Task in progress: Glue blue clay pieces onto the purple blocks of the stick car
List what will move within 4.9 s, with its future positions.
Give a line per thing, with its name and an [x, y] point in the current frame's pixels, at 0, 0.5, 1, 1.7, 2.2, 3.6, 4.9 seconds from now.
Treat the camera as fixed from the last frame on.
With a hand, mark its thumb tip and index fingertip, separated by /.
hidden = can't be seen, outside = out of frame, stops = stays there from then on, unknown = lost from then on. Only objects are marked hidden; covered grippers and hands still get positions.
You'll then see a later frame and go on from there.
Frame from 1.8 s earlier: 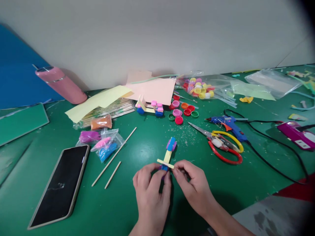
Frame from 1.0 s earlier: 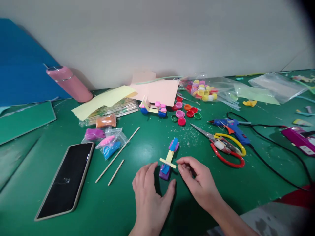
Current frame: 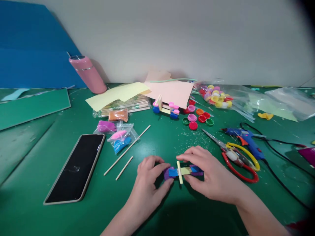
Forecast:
left hand: [169, 178]/[172, 168] [169, 175]/[174, 170] [170, 175]/[174, 171] [170, 178]/[173, 170] [169, 178]/[172, 169] [170, 186]/[177, 175] [164, 179]/[169, 174]
right hand: [189, 175]/[177, 161] [182, 177]/[179, 176] [182, 175]/[180, 177] [182, 176]/[180, 177] stops

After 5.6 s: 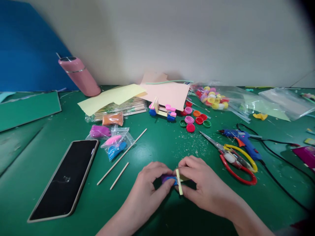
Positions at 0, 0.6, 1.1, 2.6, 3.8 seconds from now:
left hand: [173, 179]/[178, 179] [172, 179]/[176, 186] [171, 180]/[176, 184] [125, 110]/[123, 105] [122, 110]/[121, 104]
right hand: [181, 185]/[178, 185] [180, 185]/[179, 185] [178, 187]/[177, 185] [184, 191]/[174, 168] [184, 190]/[176, 169]

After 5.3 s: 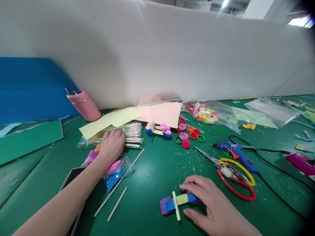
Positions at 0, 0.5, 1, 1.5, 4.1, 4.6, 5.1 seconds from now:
bundle of wrapped chopsticks: [118, 136] [120, 130] [120, 129] [114, 134] hidden hidden [103, 136]
bundle of wrapped chopsticks: hidden hidden hidden hidden [135, 140] outside outside
small bag of orange clay: [98, 148] [113, 146] [113, 146] [113, 146] [113, 146] [113, 146] hidden
left hand: [123, 141]/[125, 136] [131, 133]/[129, 128] [127, 129]/[127, 124] [125, 133]/[125, 128] unknown
right hand: [186, 213]/[179, 190] [186, 207]/[178, 187] [188, 206]/[179, 187] [190, 207]/[181, 190] [149, 148]/[147, 145] outside/[9, 184] [172, 112]/[168, 110]

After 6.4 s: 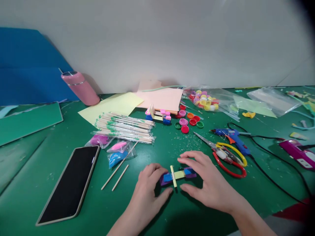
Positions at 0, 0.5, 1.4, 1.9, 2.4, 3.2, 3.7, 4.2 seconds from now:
left hand: [168, 187]/[170, 174] [159, 177]/[160, 183] [161, 172]/[162, 184] [165, 174]/[163, 185] [165, 176]/[164, 183] [163, 176]/[163, 184] [163, 188]/[165, 169] [166, 184]/[167, 177]
right hand: [186, 184]/[179, 163] [181, 183]/[175, 169] [175, 179]/[173, 174] [175, 179]/[173, 176] [175, 178]/[173, 176] [175, 179]/[173, 175] [176, 177]/[173, 175] [180, 174]/[173, 166]

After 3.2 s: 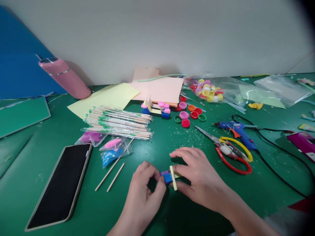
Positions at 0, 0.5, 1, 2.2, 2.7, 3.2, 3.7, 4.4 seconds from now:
left hand: [160, 177]/[161, 186] [161, 188]/[163, 168] [165, 185]/[165, 177] [167, 187]/[164, 187] [166, 190]/[162, 181] [165, 189]/[167, 181] [168, 191]/[170, 185] [171, 189]/[172, 183]
right hand: [174, 180]/[171, 174] [175, 177]/[172, 175] [180, 174]/[172, 165] [184, 214]/[175, 208] [179, 211]/[170, 194] [181, 202]/[173, 195] [180, 196]/[179, 203] [180, 194]/[177, 198]

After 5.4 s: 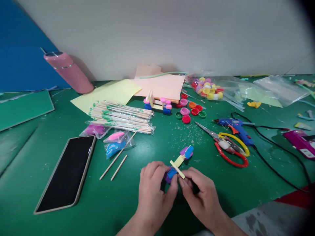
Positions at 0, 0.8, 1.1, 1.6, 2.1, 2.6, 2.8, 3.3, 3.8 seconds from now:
left hand: [172, 175]/[172, 173] [169, 181]/[170, 174] [161, 183]/[170, 180] [164, 177]/[174, 178] [167, 175]/[172, 179] [160, 179]/[167, 179] [162, 182]/[171, 178] [169, 184]/[167, 168] [170, 182]/[171, 175]
right hand: [181, 182]/[179, 185] [182, 182]/[180, 185] [182, 183]/[180, 186] [181, 182]/[179, 186] [181, 181]/[180, 187] [181, 182]/[180, 188] [181, 182]/[180, 188] [182, 186]/[178, 185] [181, 201]/[173, 181]

